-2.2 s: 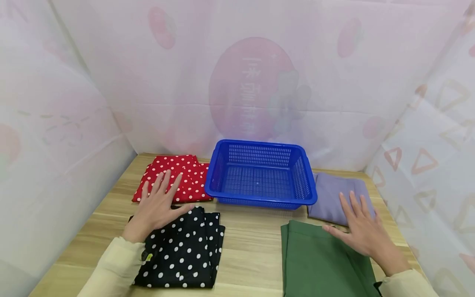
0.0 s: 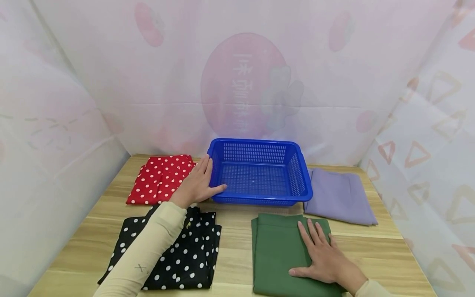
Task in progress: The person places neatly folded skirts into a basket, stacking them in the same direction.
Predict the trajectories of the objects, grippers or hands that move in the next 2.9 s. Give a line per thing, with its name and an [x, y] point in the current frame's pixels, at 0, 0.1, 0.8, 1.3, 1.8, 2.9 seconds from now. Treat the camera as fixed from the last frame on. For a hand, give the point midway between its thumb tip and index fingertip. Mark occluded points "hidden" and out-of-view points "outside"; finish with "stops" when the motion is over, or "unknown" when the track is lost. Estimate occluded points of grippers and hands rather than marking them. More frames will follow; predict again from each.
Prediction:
green folded skirt: [294, 255] [289, 255] [275, 254] stops
left hand: [213, 171] [212, 171] [210, 169] [200, 201] [222, 244] [237, 245]
right hand: [288, 242] [283, 242] [268, 238] [299, 226] [305, 243] [289, 246]

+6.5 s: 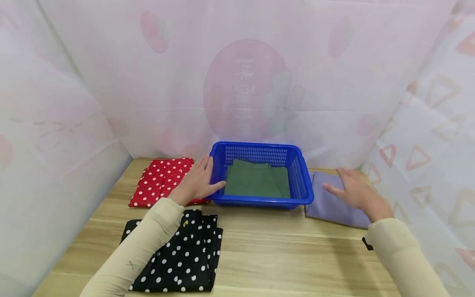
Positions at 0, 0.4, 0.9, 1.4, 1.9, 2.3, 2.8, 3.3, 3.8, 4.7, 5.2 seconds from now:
lavender folded skirt: [340, 199] [339, 199] [340, 200] [341, 209] [343, 220] [345, 234] [336, 250] [314, 252] [287, 253] stops
right hand: [323, 176] [321, 194] [318, 198] unknown

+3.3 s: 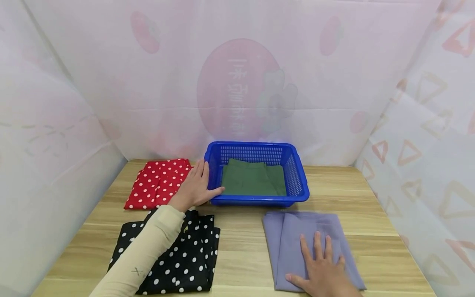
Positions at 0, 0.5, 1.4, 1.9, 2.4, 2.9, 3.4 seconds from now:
lavender folded skirt: [310, 248] [284, 250] [284, 250] [285, 250] [288, 249] [288, 259] [289, 245]
right hand: [287, 254] [263, 256] [306, 229] [300, 238] [298, 235] [298, 244] [307, 226]

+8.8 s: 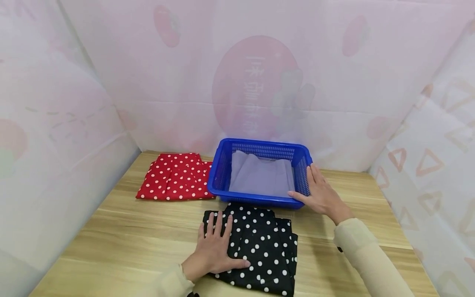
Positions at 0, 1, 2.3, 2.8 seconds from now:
black polka-dot skirt: hidden [251, 248] [250, 256] [252, 229]
right hand: [294, 178] [315, 225] [292, 247] [297, 219]

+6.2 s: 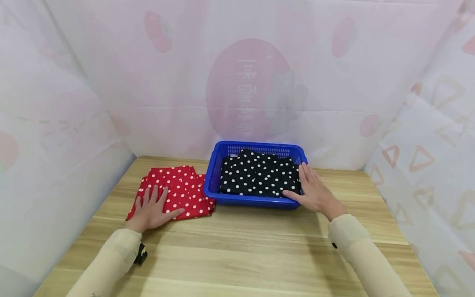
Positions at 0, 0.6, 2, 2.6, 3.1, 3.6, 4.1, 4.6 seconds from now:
red polka-dot skirt: [172, 194] [170, 218] [234, 252] [241, 251] [241, 251] [242, 252] [248, 258] [254, 226]
left hand: [168, 199] [164, 225] [228, 261] [199, 233] [187, 231] [197, 236] [199, 245] [196, 209]
right hand: [286, 178] [287, 178] [287, 178] [314, 189] [297, 241] [280, 242] [283, 246] [298, 207]

